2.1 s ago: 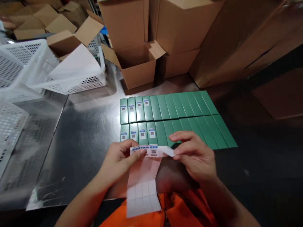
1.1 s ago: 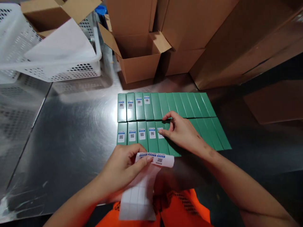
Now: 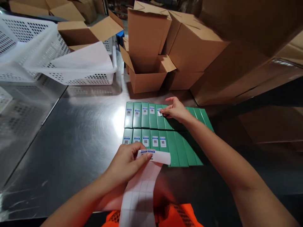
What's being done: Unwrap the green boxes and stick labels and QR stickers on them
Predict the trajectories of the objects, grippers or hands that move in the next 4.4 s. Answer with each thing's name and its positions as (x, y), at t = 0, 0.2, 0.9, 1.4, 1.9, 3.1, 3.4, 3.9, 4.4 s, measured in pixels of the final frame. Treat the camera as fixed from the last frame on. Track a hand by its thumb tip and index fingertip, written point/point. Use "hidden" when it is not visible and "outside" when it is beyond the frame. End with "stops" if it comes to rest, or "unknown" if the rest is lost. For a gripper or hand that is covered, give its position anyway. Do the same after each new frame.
white label backing sheet: (141, 187) (143, 184) (145, 183) (146, 185) (147, 185) (150, 187) (155, 182) (163, 177) (155, 172)
QR sticker: hidden hidden hidden hidden (143, 149) (171, 141) stops
left hand: (151, 153)/(145, 159) (149, 150)/(144, 155) (148, 145)/(143, 154) (149, 146)/(144, 157) (150, 145)/(146, 155) (151, 151)/(150, 163) (148, 143)/(149, 150) (153, 159)/(153, 150) (147, 156)/(154, 152)
right hand: (159, 110)/(165, 101) (159, 112)/(167, 104) (173, 115)/(176, 115) (167, 112)/(172, 102) (149, 146)/(148, 138) (172, 139)/(179, 129) (170, 170)/(166, 146) (181, 165)/(170, 163) (176, 164)/(169, 168)

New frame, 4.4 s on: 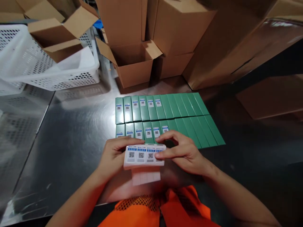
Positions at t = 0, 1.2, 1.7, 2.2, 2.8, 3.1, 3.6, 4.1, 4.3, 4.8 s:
white label backing sheet: (145, 161) (151, 172) (149, 169) (147, 172) (147, 169) (145, 169) (149, 171) (148, 170) (146, 168) (153, 168)
QR sticker: hidden hidden (161, 152) (168, 98) (165, 101) stops
QR sticker: hidden hidden hidden hidden hidden (151, 150) (183, 129) stops
QR sticker: hidden hidden hidden hidden hidden hidden hidden hidden (145, 146) (172, 101)
left hand: (138, 148)/(144, 142) (149, 152)/(147, 158) (150, 149)/(147, 156) (149, 148)/(147, 155) (148, 147)/(146, 152) (146, 145)/(146, 153) (147, 146)/(146, 153) (148, 147)/(147, 153) (148, 146)/(149, 150) (146, 145)/(150, 151)
right hand: (166, 151)/(157, 156) (175, 129)/(180, 117) (165, 144)/(165, 136) (167, 98)/(168, 92) (163, 103)/(169, 92) (155, 152)/(154, 153) (184, 128)/(185, 112) (177, 130)/(180, 124) (150, 149)/(148, 140) (171, 101)/(176, 100)

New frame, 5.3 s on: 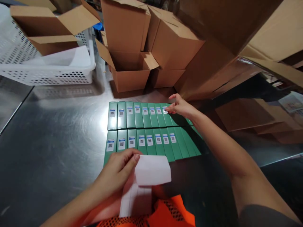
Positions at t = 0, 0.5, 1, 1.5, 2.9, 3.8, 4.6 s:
white label backing sheet: (144, 180) (145, 174) (158, 181) (147, 168) (145, 173) (145, 175) (143, 172)
QR sticker: hidden hidden hidden (162, 157) (181, 139) stops
left hand: (140, 154)/(143, 160) (134, 143)/(137, 153) (144, 161)/(143, 151) (146, 165)/(141, 150) (144, 162)/(136, 171) (145, 162)/(139, 168) (143, 158)/(139, 165)
right hand: (165, 110)/(169, 100) (164, 152)/(157, 135) (170, 166)/(160, 172) (162, 157)/(162, 146) (176, 136)/(181, 127) (173, 110)/(177, 99) (149, 162)/(149, 151)

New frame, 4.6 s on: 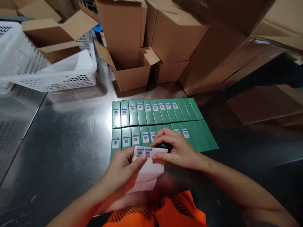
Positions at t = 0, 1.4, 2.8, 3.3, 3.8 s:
white label backing sheet: (147, 168) (152, 171) hidden (151, 172) (143, 173)
QR sticker: (148, 152) (182, 106) stops
right hand: (152, 158)/(152, 147) (177, 106)/(183, 97) (194, 131)/(201, 120) (181, 155)/(177, 135) (164, 170)/(153, 144)

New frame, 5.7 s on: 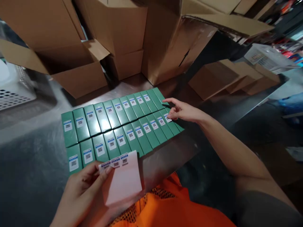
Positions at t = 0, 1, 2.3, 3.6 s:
left hand: (111, 169)/(106, 175) (109, 168)/(106, 178) (105, 164)/(103, 175) (108, 164)/(102, 176)
right hand: (167, 117)/(162, 103) (154, 92)/(158, 90) (116, 162)/(112, 160) unknown

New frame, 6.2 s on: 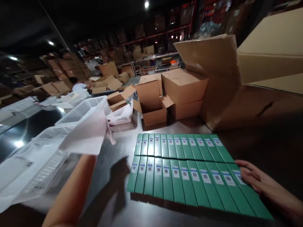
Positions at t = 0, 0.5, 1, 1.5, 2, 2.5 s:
batch of green boxes: (178, 160) (178, 160) (178, 160) (175, 159) (170, 160) (171, 163)

